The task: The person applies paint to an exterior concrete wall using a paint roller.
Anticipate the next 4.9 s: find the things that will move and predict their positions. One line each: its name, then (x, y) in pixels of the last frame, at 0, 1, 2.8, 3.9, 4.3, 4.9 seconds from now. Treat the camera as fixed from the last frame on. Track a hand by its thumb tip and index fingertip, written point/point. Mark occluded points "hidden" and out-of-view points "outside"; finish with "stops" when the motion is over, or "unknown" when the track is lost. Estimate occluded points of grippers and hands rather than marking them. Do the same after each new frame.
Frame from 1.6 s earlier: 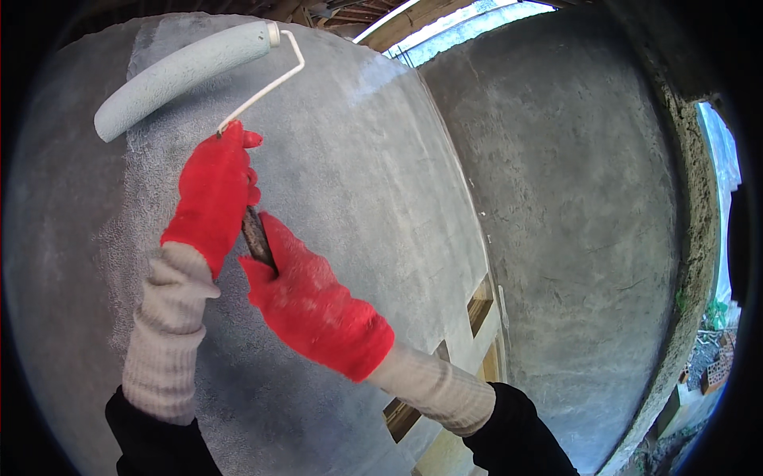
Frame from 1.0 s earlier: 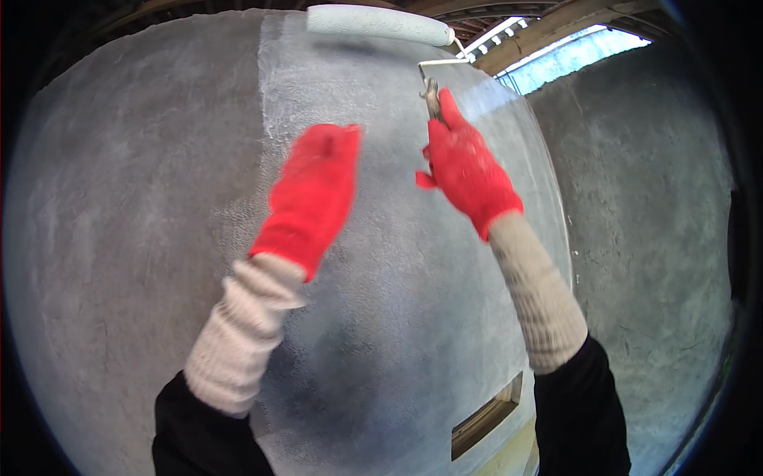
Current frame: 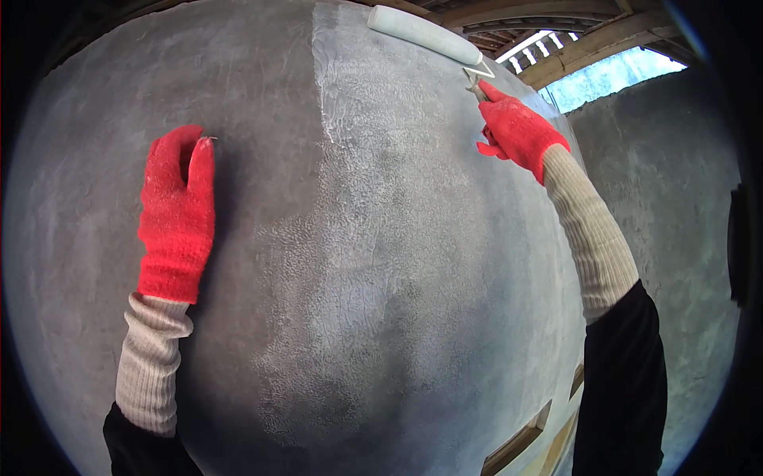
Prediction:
white paint roller: (427, 35) (415, 66) (406, 26) (443, 464) outside (442, 465)
left hand: (198, 141)/(191, 134) (207, 153)/(193, 143) (206, 149)/(195, 137) outside outside outside
right hand: (482, 122)/(466, 99) (492, 172)/(491, 154) (455, 108)/(451, 83) outside outside outside

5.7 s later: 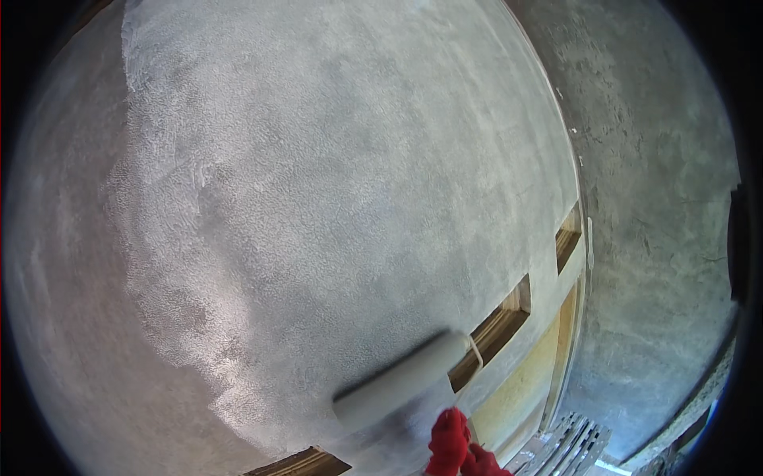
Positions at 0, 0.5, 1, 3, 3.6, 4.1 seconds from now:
white paint roller: (404, 378) (377, 340) (324, 287) (256, 232) (219, 150) (217, 148)
left hand: (453, 406)/(463, 419) (436, 379)/(452, 394) (385, 327)/(403, 358) (324, 273)/(348, 314) (297, 194)/(323, 238) (300, 197)/(326, 241)
right hand: (461, 454)/(460, 450) (457, 445)/(450, 428) (409, 413)/(404, 420) (345, 398)/(351, 390) (345, 386)/(339, 336) (335, 368)/(340, 348)

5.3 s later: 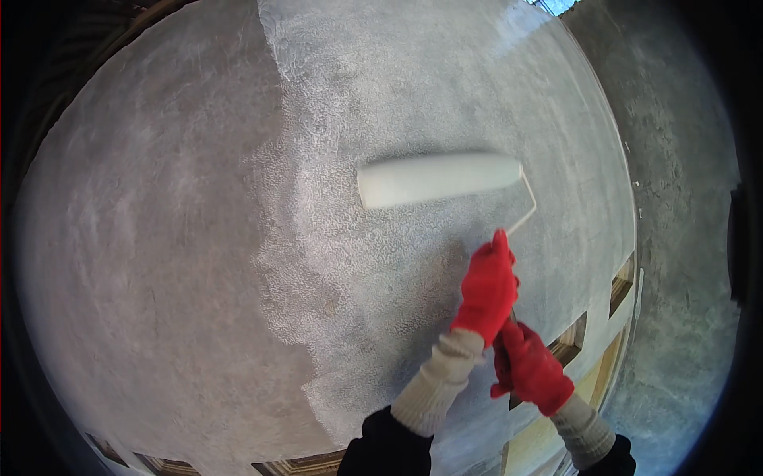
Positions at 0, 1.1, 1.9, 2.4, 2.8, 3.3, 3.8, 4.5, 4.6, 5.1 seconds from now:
white paint roller: (441, 177) (433, 125) (396, 56) (389, 41) (345, 40) (355, 73) outside outside outside outside
left hand: (499, 221)/(510, 254) (484, 166)/(501, 197) (350, 142)/(343, 134) (194, 158)/(179, 150) (197, 171)/(183, 160) (206, 169)/(188, 157) (208, 166)/(192, 149) (238, 174)/(220, 153) (236, 176)/(217, 154) unknown
right hand: (511, 313)/(497, 341) (507, 273)/(495, 276) (503, 158)/(492, 117) (500, 155)/(488, 106) (470, 158)/(455, 102) (473, 201)/(470, 143) (390, 38)/(397, 22) outside (370, 4)/outside (375, 10)/(380, 3)

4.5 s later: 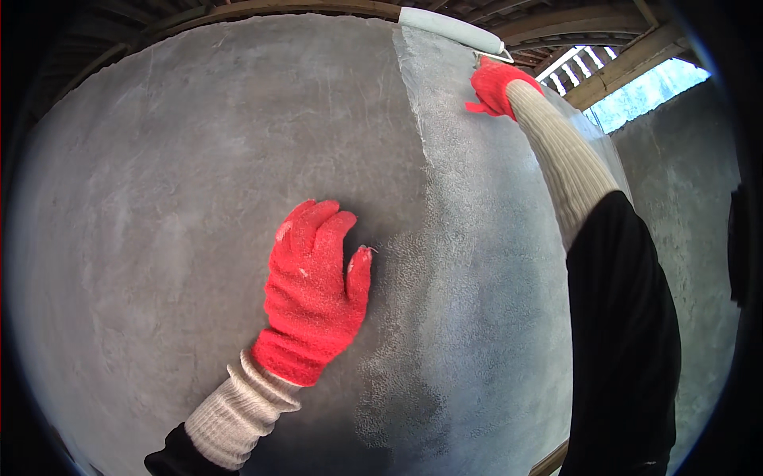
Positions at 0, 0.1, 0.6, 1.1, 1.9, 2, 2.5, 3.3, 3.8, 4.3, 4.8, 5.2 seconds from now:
white paint roller: (453, 30) (446, 34) (451, 31) (448, 35) (446, 54) (457, 45) (477, 48) (483, 46) (471, 42) (471, 48) (511, 395) (488, 399)
right hand: (498, 101)/(504, 93) (498, 106)/(509, 102) (496, 112)/(502, 106) (499, 95)/(492, 84) (498, 159)/(499, 144) (501, 152)/(507, 139) (530, 112)/(526, 85) (541, 103)/(531, 84) (517, 108)/(524, 103) (509, 106)/(502, 85) outside/(538, 468) outside

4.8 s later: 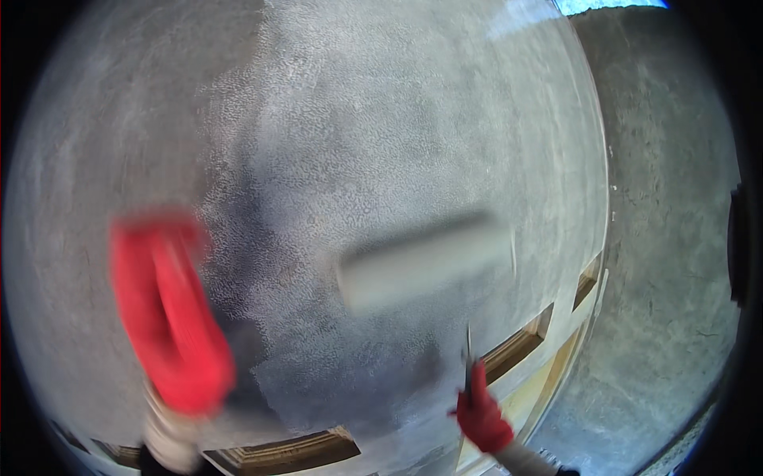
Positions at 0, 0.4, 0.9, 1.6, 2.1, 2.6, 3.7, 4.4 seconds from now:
white paint roller: (423, 264) (392, 268) (413, 416) (409, 461) (399, 454) (380, 421) (516, 397) (530, 319)
left hand: (169, 280)/(167, 232) (459, 403)/(445, 391) (459, 434)/(465, 438) (452, 472)/outside (446, 472)/(450, 473) (438, 449)/(445, 452) (537, 437)/(535, 436) (512, 426)/(511, 422)
right hand: (452, 393)/(467, 358) (444, 415)/(459, 380) outside/(453, 460) outside outside outside (527, 462)/(516, 473) (569, 365)/(563, 380)

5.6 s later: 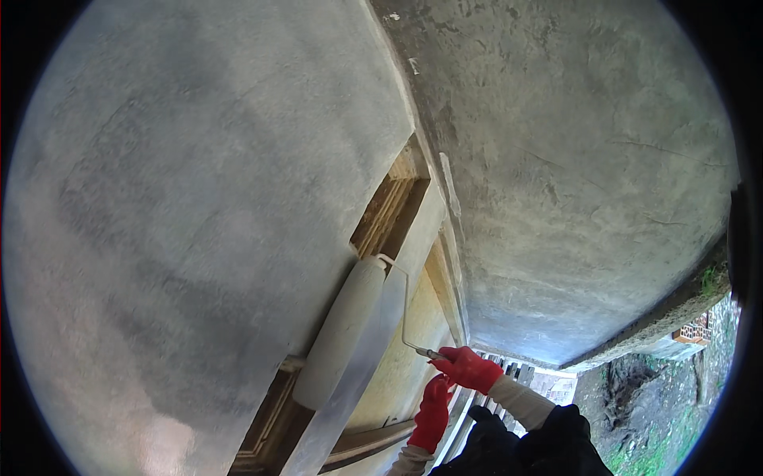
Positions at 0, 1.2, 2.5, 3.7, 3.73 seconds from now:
white paint roller: (342, 332) (369, 309) (391, 162) (487, 231) (489, 230)
left hand: (442, 384)/(446, 374) (436, 340)/(450, 362) (422, 223)/(455, 233) (514, 281)/(521, 293) (516, 283)/(523, 294)
right hand: (437, 360)/(436, 363) (445, 386)/(438, 373) (470, 273)/(460, 259) (505, 344)/(504, 332) (507, 344)/(504, 333)

